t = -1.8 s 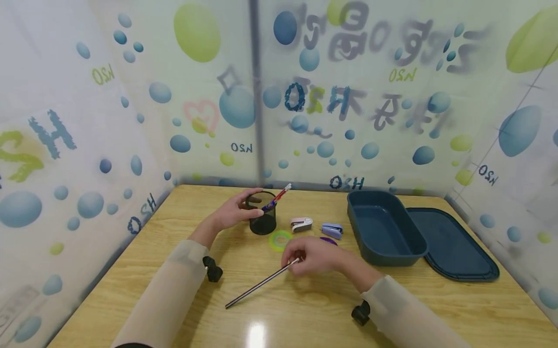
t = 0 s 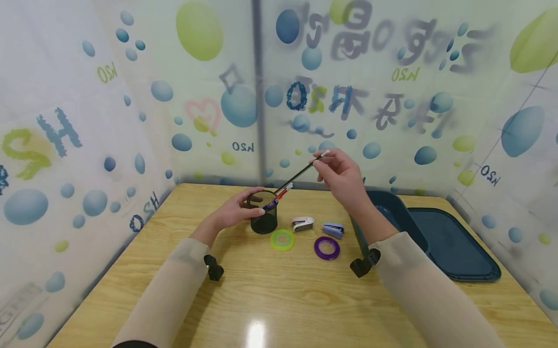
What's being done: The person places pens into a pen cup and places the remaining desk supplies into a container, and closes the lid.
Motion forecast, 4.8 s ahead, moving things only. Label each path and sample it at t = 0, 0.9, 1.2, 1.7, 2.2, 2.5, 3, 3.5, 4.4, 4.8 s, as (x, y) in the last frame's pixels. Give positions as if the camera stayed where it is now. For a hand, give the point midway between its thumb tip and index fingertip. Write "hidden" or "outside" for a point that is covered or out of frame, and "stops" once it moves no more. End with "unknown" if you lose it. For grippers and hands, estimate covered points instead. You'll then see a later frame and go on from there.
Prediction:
black pencil: (299, 174) (280, 192) (275, 199) stops
left hand: (259, 199) (259, 199) (259, 199) (258, 197) (241, 206) (240, 218) (282, 237) (310, 245) (323, 249) (326, 251)
right hand: (310, 161) (291, 170) (299, 172) (331, 184) (362, 200) (376, 214) (411, 224) (413, 240) stops

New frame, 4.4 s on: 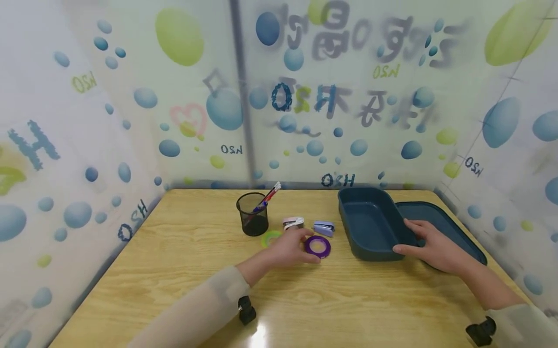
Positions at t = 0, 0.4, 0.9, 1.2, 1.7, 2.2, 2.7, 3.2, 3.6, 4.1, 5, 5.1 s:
purple tape roll: (318, 247) (320, 249) (321, 249) (320, 251) (325, 239) (345, 226) (365, 222) (372, 224) (375, 226) (370, 240) stops
left hand: (313, 248) (316, 249) (317, 251) (317, 251) (323, 241) (342, 227) (363, 223) (370, 224) (372, 226) (370, 225) (298, 239) (289, 241)

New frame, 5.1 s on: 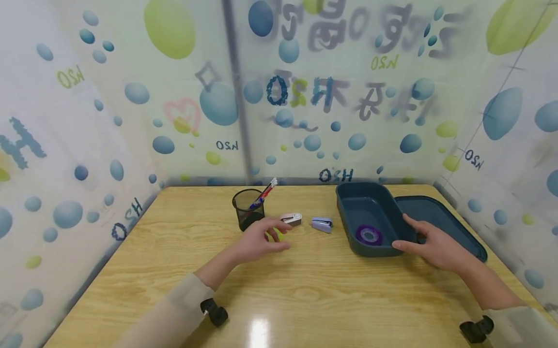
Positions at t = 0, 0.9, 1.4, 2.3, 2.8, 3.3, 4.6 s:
green tape roll: (272, 236) (276, 246) (278, 248) (280, 248) (298, 241) (336, 226) (378, 221)
left hand: (286, 238) (267, 254) (273, 248) (275, 250) (294, 241) (332, 227) (373, 220)

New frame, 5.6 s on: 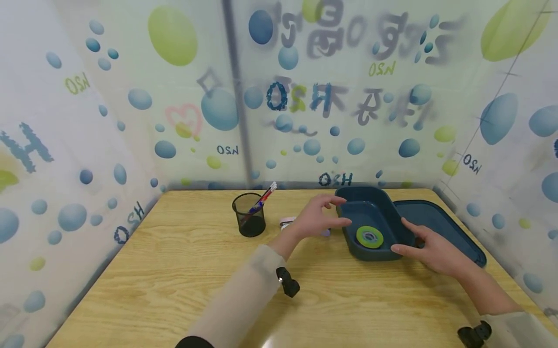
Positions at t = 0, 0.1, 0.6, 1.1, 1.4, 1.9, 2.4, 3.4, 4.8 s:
light blue stapler: (325, 232) (325, 232) (325, 232) (321, 229) (322, 229) (321, 228) (323, 214) (355, 208) (369, 228)
left hand: (344, 212) (334, 211) (318, 219) (321, 227) (321, 228) (321, 228) (325, 215) (356, 209) (360, 206)

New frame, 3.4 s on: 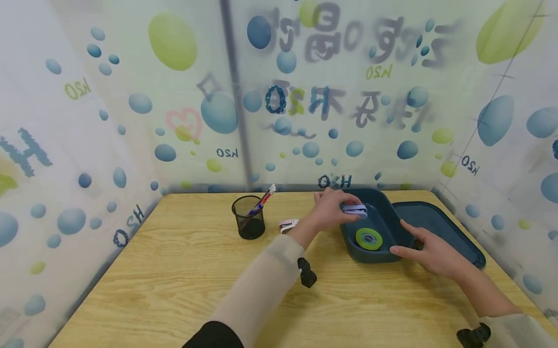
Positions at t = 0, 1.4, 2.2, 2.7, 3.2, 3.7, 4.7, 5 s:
light blue stapler: (354, 210) (369, 230) stops
white stapler: (288, 225) (288, 225) (288, 225) (290, 226) (292, 228) (297, 228) (344, 207) (356, 209)
left hand: (355, 211) (358, 208) (299, 221) (286, 225) (286, 227) (292, 228) (338, 209) (350, 210)

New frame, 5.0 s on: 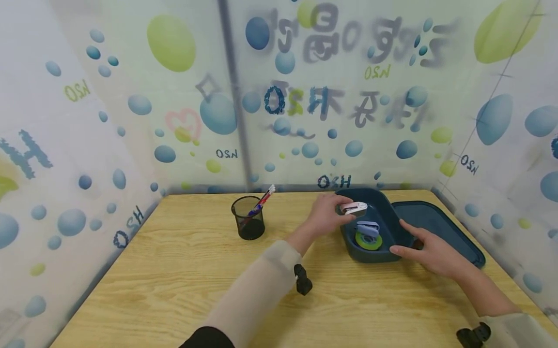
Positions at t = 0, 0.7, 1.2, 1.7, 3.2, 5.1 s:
white stapler: (355, 209) (365, 221) (351, 220) stops
left hand: (349, 210) (363, 216) (351, 212) (346, 232) stops
right hand: (393, 234) (393, 234) (392, 234) (393, 234) (393, 234) (472, 269)

